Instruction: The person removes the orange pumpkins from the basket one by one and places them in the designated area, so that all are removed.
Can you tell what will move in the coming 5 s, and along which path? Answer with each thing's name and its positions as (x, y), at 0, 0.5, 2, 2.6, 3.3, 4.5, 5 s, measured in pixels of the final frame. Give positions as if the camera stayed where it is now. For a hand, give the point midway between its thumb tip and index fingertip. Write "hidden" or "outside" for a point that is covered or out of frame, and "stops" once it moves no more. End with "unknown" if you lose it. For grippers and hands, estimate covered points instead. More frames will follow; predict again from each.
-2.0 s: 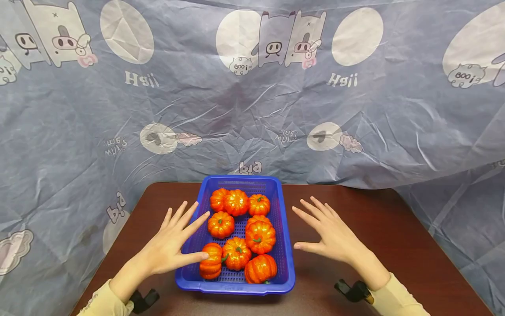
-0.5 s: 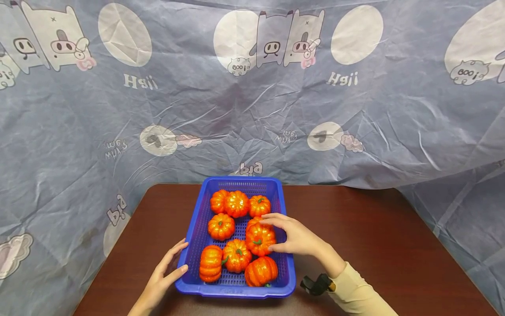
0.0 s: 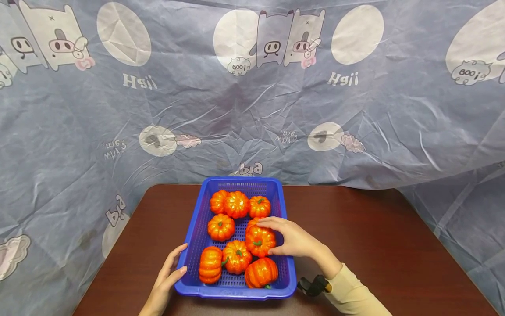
small orange pumpkin: (260, 241) (260, 240) (287, 207) (301, 204) (304, 213) stops
right hand: (268, 240) (267, 238) (299, 209) (313, 206) (315, 212) (313, 210) (312, 205)

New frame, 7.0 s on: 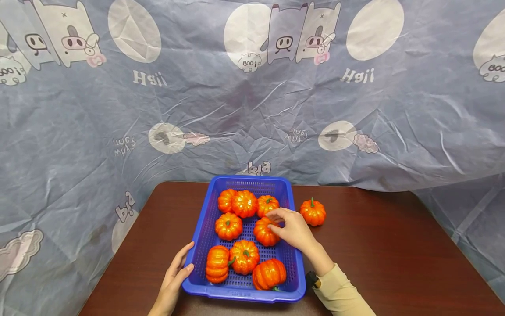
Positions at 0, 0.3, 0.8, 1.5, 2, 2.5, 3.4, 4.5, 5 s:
small orange pumpkin: (267, 232) (267, 232) (267, 231) (268, 229) (274, 228) (296, 220) (339, 204) (339, 212) (340, 212)
right hand: (273, 223) (274, 226) (276, 224) (277, 218) (288, 213) (316, 203) (361, 193) (356, 200) (361, 200)

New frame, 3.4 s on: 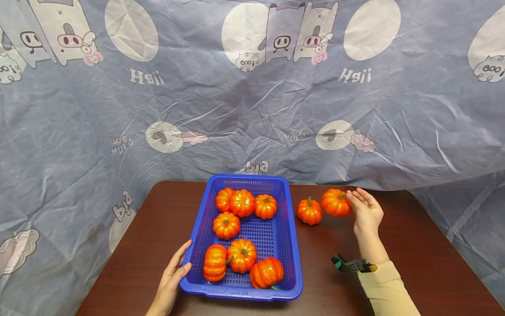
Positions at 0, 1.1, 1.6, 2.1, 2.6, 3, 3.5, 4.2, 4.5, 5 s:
right hand: (358, 192) (353, 199) (358, 199) (345, 190) (323, 197) (299, 217) (275, 252) (267, 266) stops

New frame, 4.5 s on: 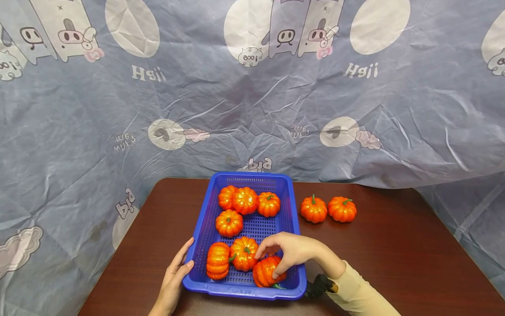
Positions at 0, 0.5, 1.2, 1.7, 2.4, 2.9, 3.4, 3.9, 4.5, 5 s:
small orange pumpkin: (269, 271) (269, 271) (268, 247) (290, 223) (333, 209) (362, 207) (376, 215) (376, 219) (375, 222) (371, 217)
right hand: (271, 269) (271, 268) (282, 237) (312, 217) (357, 208) (388, 209) (400, 218) (399, 222) (396, 222) (388, 224)

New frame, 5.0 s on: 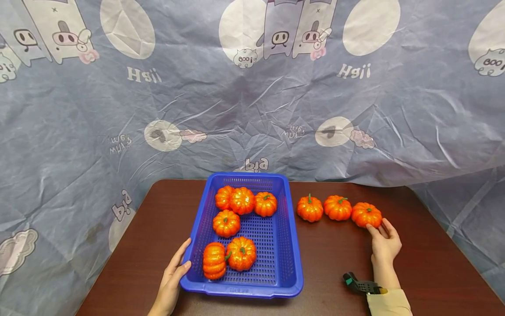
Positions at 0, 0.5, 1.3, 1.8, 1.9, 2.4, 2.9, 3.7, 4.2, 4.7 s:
small orange pumpkin: (242, 201) (242, 201) (242, 201) (242, 201) (242, 201) (242, 201) (242, 201) (239, 199) (242, 191) (259, 181)
right hand: (383, 221) (382, 220) (371, 193) (321, 164) (309, 163) (259, 171) (241, 190) (242, 198) (245, 187) (264, 178)

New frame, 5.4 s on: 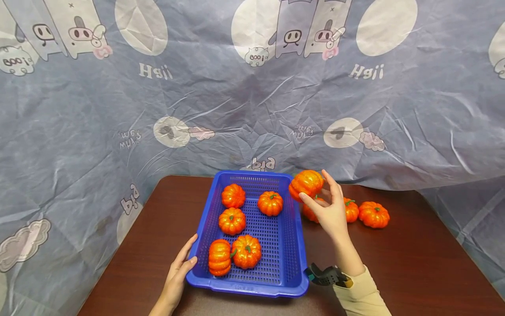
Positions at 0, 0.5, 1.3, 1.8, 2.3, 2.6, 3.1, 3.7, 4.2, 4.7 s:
small orange pumpkin: (306, 186) (320, 200) (319, 226) (318, 232) stops
right hand: (318, 183) (332, 201) (331, 227) (329, 235) (331, 236) (336, 229) (329, 201) (298, 181) (281, 182) (275, 189)

